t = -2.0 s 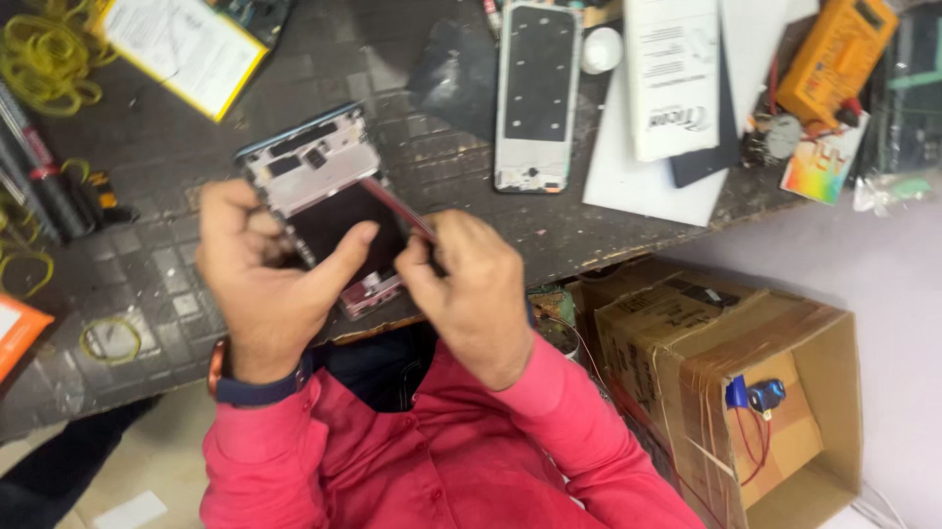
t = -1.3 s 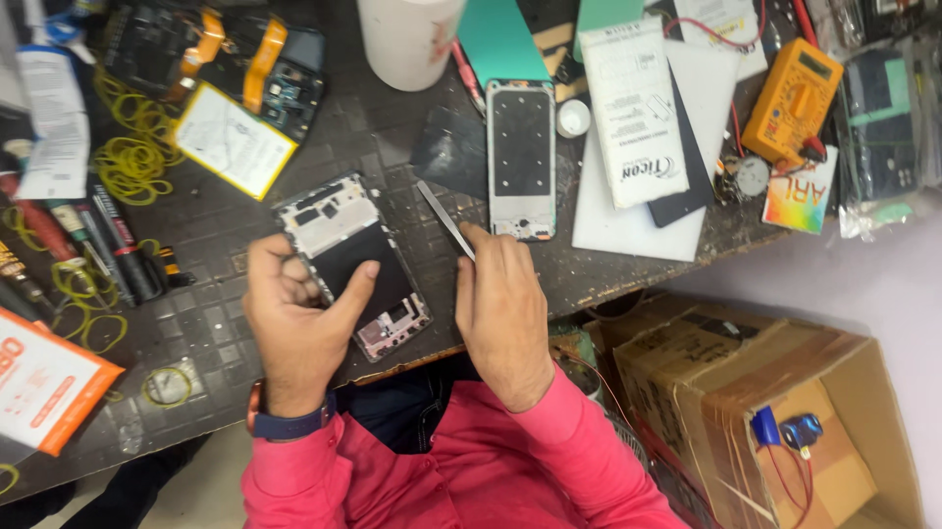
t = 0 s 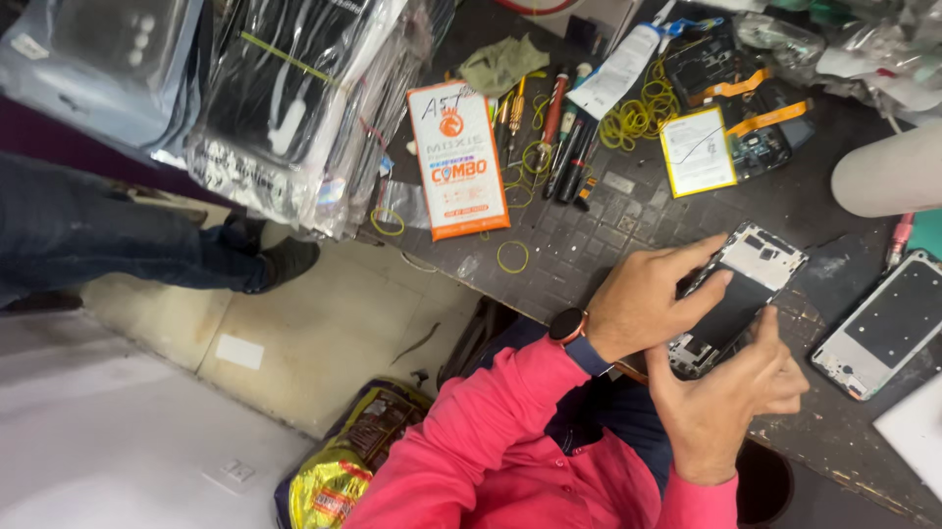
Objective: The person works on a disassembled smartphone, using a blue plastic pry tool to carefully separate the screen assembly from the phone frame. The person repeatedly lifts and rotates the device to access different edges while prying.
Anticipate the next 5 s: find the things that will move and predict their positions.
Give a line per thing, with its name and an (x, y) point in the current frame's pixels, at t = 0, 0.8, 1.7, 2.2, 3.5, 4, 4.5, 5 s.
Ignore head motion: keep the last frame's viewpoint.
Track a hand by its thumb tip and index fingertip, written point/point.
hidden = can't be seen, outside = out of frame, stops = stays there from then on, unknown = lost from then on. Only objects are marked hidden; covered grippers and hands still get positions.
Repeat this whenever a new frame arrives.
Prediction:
phone frame with black centre panel: (736, 301) (717, 301) (694, 328) (720, 290) (740, 284) stops
orange and white Moxie combo box: (458, 160) (498, 139) (432, 155) (598, 149) stops
white plastic bottle with red label: (890, 173) (890, 173) (890, 173) (890, 173) (890, 173) (890, 173) (890, 173) outside
left hand: (727, 281)/(723, 237) (536, 217)/(454, 164) (472, 219)/(424, 180) (653, 269)/(646, 245) (728, 263)/(725, 240) (730, 265)/(732, 240) stops
right hand: (652, 340)/(769, 313) (655, 346)/(761, 317) (645, 361)/(750, 323) (667, 342)/(782, 295) (804, 408)/(842, 403) (902, 388)/outside (800, 332)/(866, 305) (872, 190)/outside

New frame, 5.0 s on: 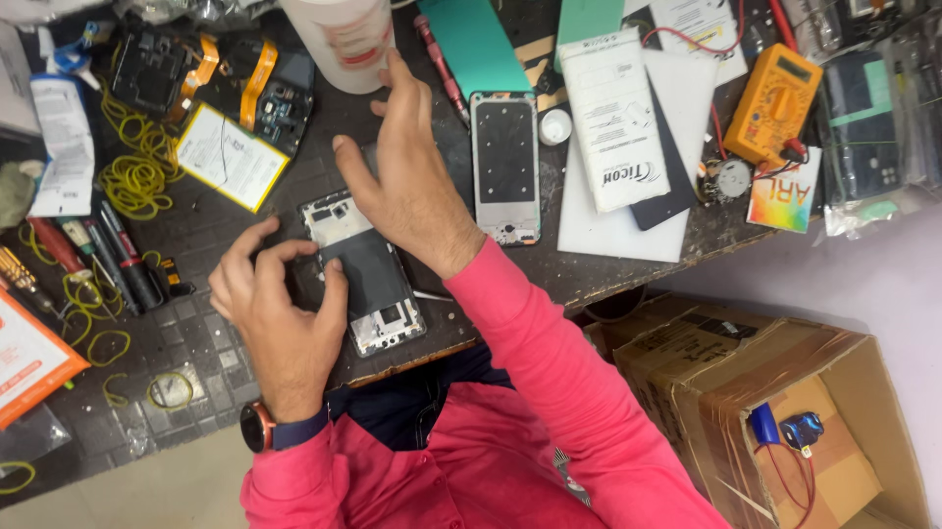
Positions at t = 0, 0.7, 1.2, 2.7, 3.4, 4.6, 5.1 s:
phone frame with black centre panel: (364, 273) (352, 270) (354, 272) (336, 263) (333, 262) (317, 263) (320, 260)
metal tweezers: (431, 297) hidden hidden (407, 290) (408, 285) (406, 254) (413, 255)
left hand: (337, 268)/(312, 252) (340, 265)/(318, 249) (346, 259)/(324, 250) (316, 263)/(308, 253) (365, 269)/(311, 235) (329, 277)/(304, 270) (326, 278)/(307, 265)
right hand: (341, 139)/(395, 47) (387, 329)/(394, 264) (413, 348)/(406, 292) (440, 362)/(442, 299) (437, 312)/(434, 298) (464, 302)/(467, 289) (476, 312)/(485, 301)

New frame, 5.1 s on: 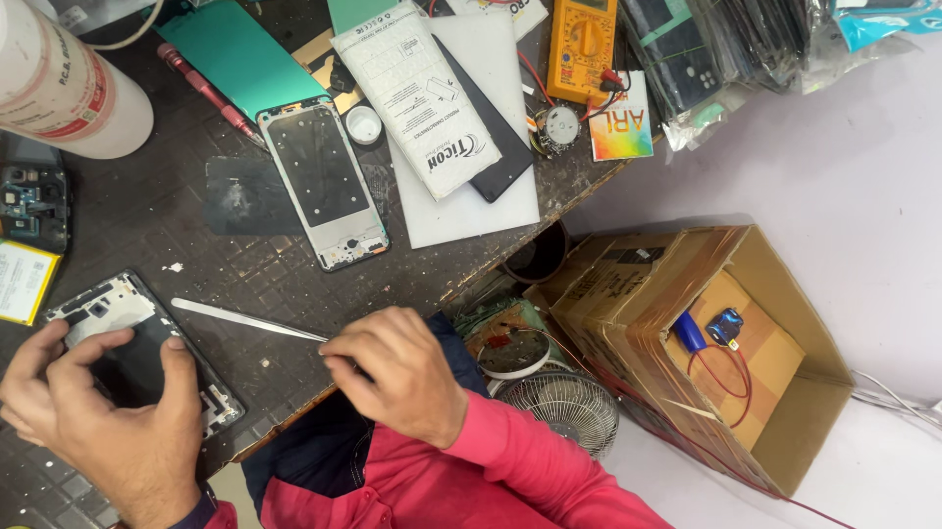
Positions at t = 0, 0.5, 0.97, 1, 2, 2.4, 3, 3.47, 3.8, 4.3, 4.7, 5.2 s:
blue plastic pry tool: hidden hidden hidden hidden hidden hidden (529, 131) (554, 154) (598, 173) (493, 340) (404, 391) (321, 435)
white foam sheet stacked with Ticon packet and dark panel: (459, 129) (459, 129) (460, 122) (459, 123) (452, 116) (452, 116) (445, 110) (460, 119) (453, 120) (458, 131) stops
left hand: (171, 375)/(136, 373) (175, 365)/(144, 366) (179, 366)/(147, 365) (179, 367)/(146, 366) (179, 361)/(148, 361) (303, 332)/(271, 313) (457, 259)/(445, 210) (461, 265)/(461, 215) (457, 265)/(452, 222) (378, 384)/(304, 332) (336, 473)/(319, 436) (335, 444)/(334, 423)
right hand: (333, 360)/(333, 347) (482, 244)/(562, 193) (467, 237)/(536, 189) (464, 237)/(534, 189) (550, 177)/(540, 151) (544, 147)/(530, 117) (532, 147)/(539, 139) (578, 184)/(582, 178) (646, 225)/(639, 216) (569, 323)/(539, 338) (475, 302)/(472, 345) (296, 469)/(287, 432)

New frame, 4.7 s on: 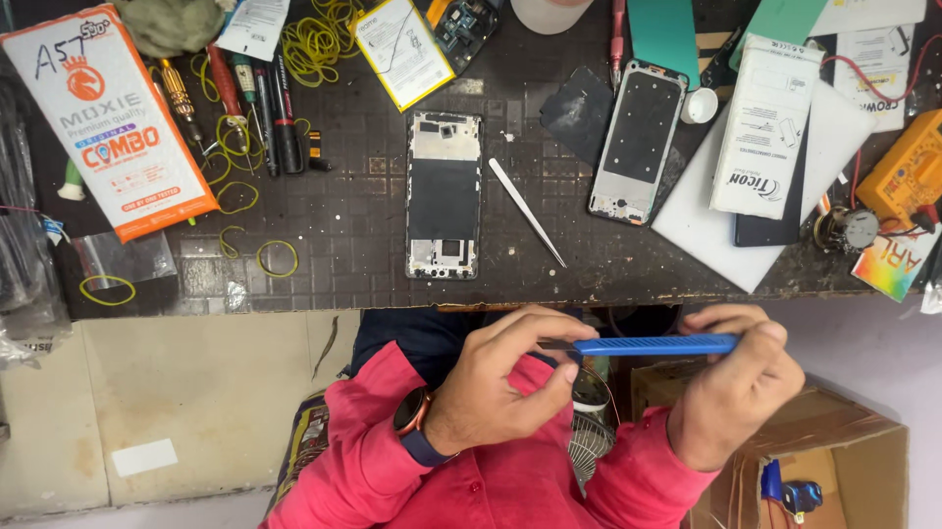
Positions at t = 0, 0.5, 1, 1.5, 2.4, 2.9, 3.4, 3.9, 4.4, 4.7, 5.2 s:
phone frame with black centre panel: (443, 195) (443, 195) (443, 195) (453, 197) (295, 273) (409, 241) (475, 201) (438, 255) (465, 232) (492, 186) (495, 182)
metal tweezers: (527, 212) (527, 212) (527, 212) (531, 201) (400, 149) (347, 118) stops
blue plastic pry tool: (655, 345) (576, 330) (595, 298) (581, 281) (469, 226) (570, 278) (677, 334) (694, 372) (678, 284) (618, 254) (619, 247)
left hand: (568, 367)/(581, 329) (555, 344)/(560, 328) (456, 242)/(426, 205) (478, 236)/(405, 176) (310, 328)/(272, 291) (412, 277)/(384, 236) (445, 256)/(414, 221) (393, 260)/(370, 245) (482, 208)/(478, 193) (516, 143)/(516, 141) (537, 171)/(488, 123)
right hand: (774, 321)/(706, 351) (569, 341)/(589, 309) (541, 279)/(538, 266) (521, 250)/(525, 235) (410, 192)/(416, 174) (515, 211)/(512, 188) (597, 293)/(604, 276) (611, 354)/(618, 332) (606, 280)/(602, 270) (560, 241)/(559, 224) (542, 237)/(549, 229)

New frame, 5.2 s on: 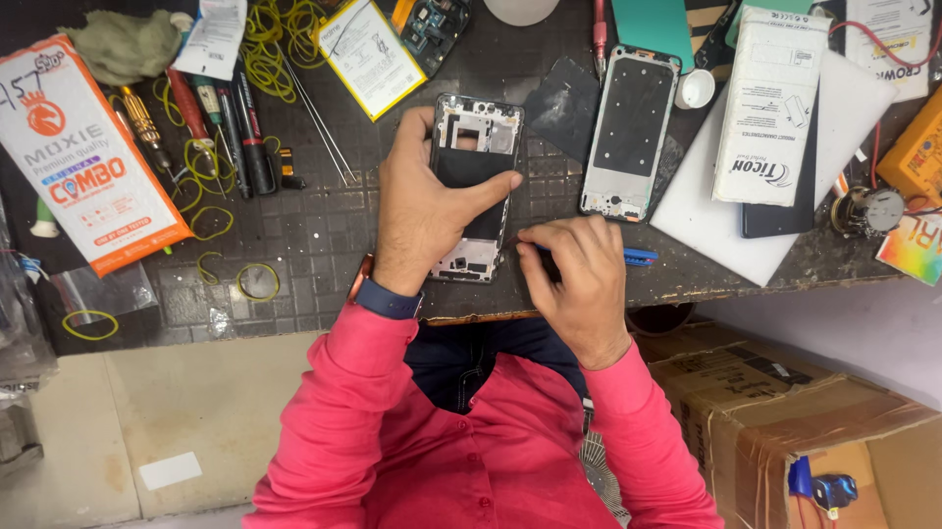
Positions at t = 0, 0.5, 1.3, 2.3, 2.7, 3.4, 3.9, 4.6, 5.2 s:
right hand: (523, 244)/(528, 236) (517, 247)/(518, 237) (516, 252)/(521, 249) (510, 254)/(515, 258) (514, 261)/(517, 256) (509, 267)/(514, 269) (510, 260)/(514, 265) (511, 261)/(517, 263) (524, 257)/(529, 258)

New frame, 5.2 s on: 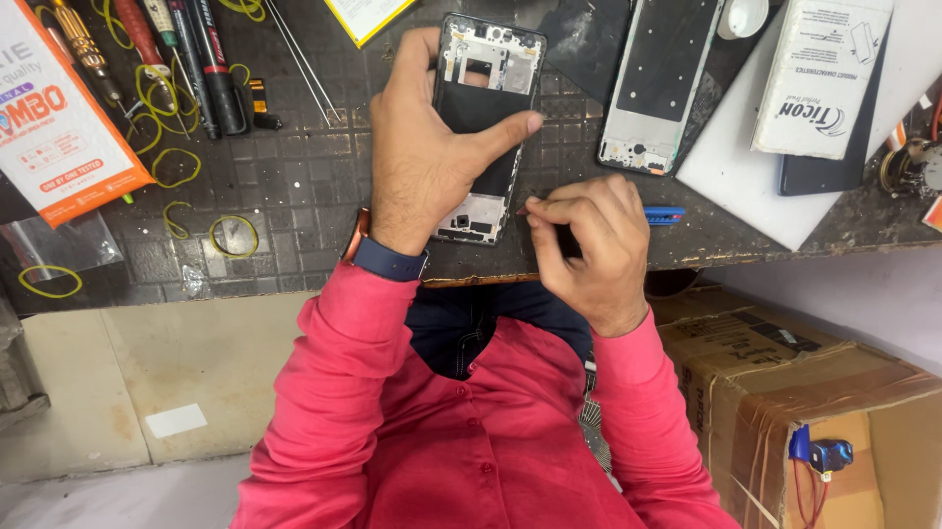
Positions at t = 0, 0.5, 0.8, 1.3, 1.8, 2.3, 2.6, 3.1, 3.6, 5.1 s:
phone frame with black centre panel: (481, 128) (483, 156) (486, 178) (491, 182) (495, 193) (493, 199) (492, 199) (493, 198) (490, 201) (502, 197)
blue plastic pry tool: (624, 215) (629, 215) (629, 210) (637, 203) (640, 206) (642, 208) (640, 208) (645, 211) (644, 211) (672, 207)
left hand: (535, 112)/(469, 47) (526, 132)/(498, 90) (526, 156)/(504, 114) (531, 170)/(502, 103) (550, 201)/(505, 142) (548, 208)/(522, 129) (545, 204)/(520, 129) (546, 203)/(521, 135) (542, 204)/(518, 137) (560, 193)/(534, 128)
right hand: (537, 213)/(544, 215) (555, 195)/(559, 190) (567, 178)/(573, 166) (570, 169)/(578, 160) (582, 175)/(593, 166) (579, 179)/(588, 175) (571, 186)/(581, 181) (582, 177)/(593, 177) (578, 180)/(585, 177) (578, 185)/(592, 176)

